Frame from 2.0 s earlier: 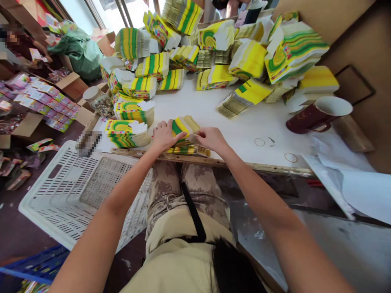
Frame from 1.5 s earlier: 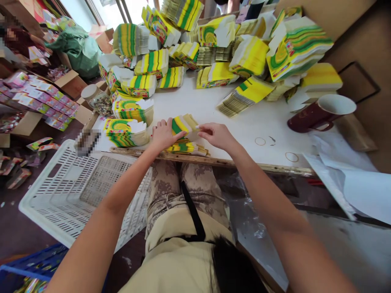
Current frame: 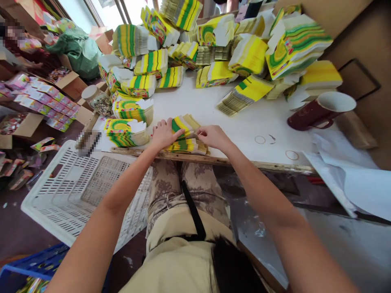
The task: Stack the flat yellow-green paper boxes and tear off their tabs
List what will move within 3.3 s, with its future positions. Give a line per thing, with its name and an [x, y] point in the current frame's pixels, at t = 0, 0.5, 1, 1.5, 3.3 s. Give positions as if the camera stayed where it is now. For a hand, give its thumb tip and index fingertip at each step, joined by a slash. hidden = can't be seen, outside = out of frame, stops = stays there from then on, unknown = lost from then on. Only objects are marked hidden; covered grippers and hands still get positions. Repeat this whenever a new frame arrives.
right hand: [200, 137]/[197, 138] [199, 131]/[196, 130] [195, 130]/[195, 127] unknown

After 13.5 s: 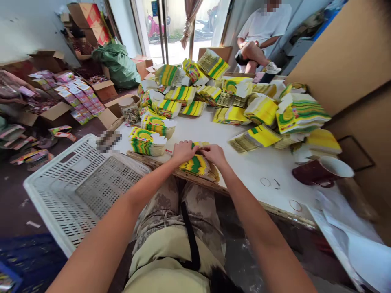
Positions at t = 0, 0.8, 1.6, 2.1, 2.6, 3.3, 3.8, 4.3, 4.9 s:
right hand: [200, 150]/[200, 154] [208, 150]/[204, 149] [201, 146]/[201, 148] [204, 148]/[201, 148] [207, 154]/[204, 156] [205, 145]/[205, 144] [204, 143]/[204, 141] [194, 145]/[193, 147] [207, 158]/[204, 162]

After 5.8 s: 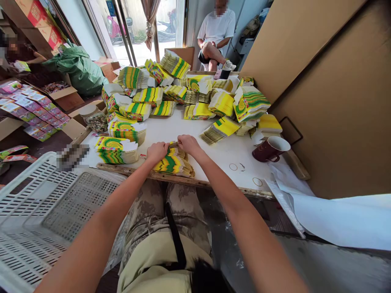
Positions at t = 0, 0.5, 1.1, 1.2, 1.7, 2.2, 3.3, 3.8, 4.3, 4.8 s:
stack of flat yellow-green paper boxes: [173, 162] [174, 162] [174, 162] [173, 162] [173, 161] [169, 162] [170, 161] [165, 157] [167, 158] [174, 164]
left hand: [168, 143]/[165, 149] [166, 145]/[166, 147] [166, 143]/[165, 148] [166, 143]/[165, 148] [166, 142]/[164, 148] [166, 142]/[165, 141] [164, 142]/[163, 148] [144, 142]/[151, 141] [143, 143]/[152, 142] [163, 175]/[160, 149]
right hand: [179, 144]/[178, 143] [171, 145]/[171, 147] [183, 152]/[178, 152] [183, 155]/[180, 157] [178, 142]/[176, 143] [173, 140]/[174, 139] [178, 146]/[173, 147] [177, 149]/[177, 146] [181, 151]/[182, 147] [186, 180]/[185, 157]

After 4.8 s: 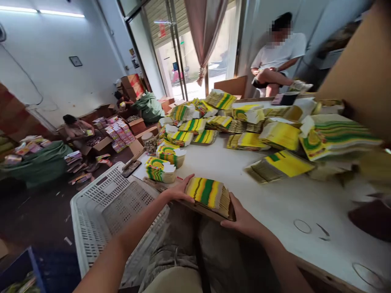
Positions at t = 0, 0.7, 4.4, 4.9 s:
stack of flat yellow-green paper boxes: [208, 195] [209, 183] stops
left hand: [194, 203]/[195, 174] [198, 165]/[197, 174] [143, 217]/[142, 221] [142, 218]/[143, 219]
right hand: [220, 218]/[223, 190] [221, 176]/[224, 181] unknown

